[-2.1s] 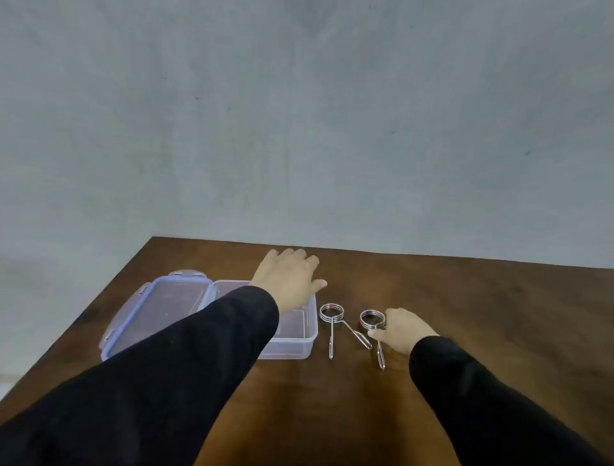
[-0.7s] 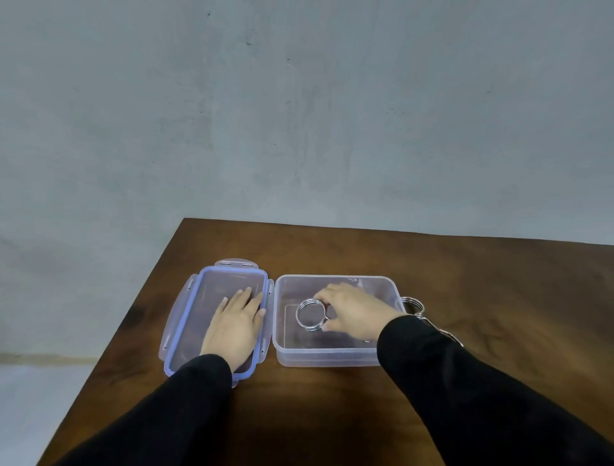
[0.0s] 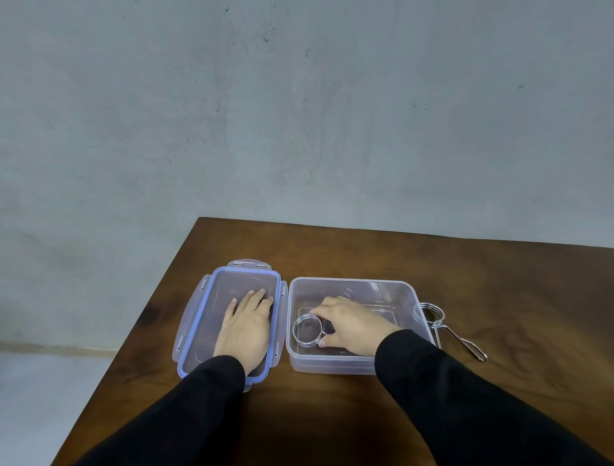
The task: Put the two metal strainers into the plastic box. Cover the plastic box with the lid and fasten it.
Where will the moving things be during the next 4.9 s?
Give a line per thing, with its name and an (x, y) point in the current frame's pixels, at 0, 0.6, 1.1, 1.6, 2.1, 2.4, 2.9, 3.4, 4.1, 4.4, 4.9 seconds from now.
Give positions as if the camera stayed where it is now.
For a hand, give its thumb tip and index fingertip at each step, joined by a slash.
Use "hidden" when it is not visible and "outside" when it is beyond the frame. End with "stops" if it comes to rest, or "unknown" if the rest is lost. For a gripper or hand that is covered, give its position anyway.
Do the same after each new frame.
metal wire strainer with coiled ring: (437, 323) (437, 323) (434, 323) (448, 297) (333, 309) (319, 322) stops
left hand: (270, 317)/(273, 289) (269, 320)/(272, 291) (269, 319)/(271, 291) (266, 312)/(269, 289) (265, 310)/(269, 289) (265, 308)/(269, 290) (267, 308)/(269, 290) (267, 309)/(269, 289) (264, 306)/(267, 289) (262, 343)/(255, 327) (234, 383)/(237, 385)
right hand: (317, 339)/(308, 311) (437, 283)/(452, 280) (428, 342)/(448, 333) (445, 307)/(454, 300) (336, 320)/(335, 296) (323, 331)/(319, 308) (318, 338)/(320, 319) (318, 339)/(318, 315) (327, 312)/(325, 290) (313, 306)/(309, 305) (276, 353)/(274, 347)

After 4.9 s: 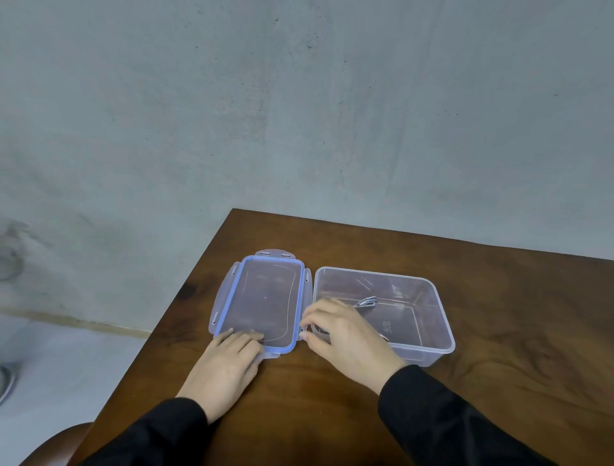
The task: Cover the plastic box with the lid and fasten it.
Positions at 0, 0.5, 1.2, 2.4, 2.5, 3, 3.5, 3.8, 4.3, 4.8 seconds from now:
clear plastic lid with blue rim: (262, 302) (294, 223) (385, 287) (377, 307) stops
left hand: (263, 353)/(264, 358) (230, 217)/(242, 211) (314, 254)/(305, 278) (316, 279)/(312, 300) (316, 280)/(304, 281) (327, 296)/(313, 276) (339, 295)/(319, 268) (373, 354)/(370, 307) (370, 342)/(370, 305) (370, 348)/(366, 303)
right hand: (303, 328)/(301, 324) (359, 259)/(378, 227) (465, 289)/(463, 313) (451, 312)/(444, 321) (452, 311)/(455, 304) (441, 312)/(429, 304) (442, 307)/(453, 289) (388, 284)/(388, 261) (381, 280)/(379, 265) (389, 319)/(375, 281)

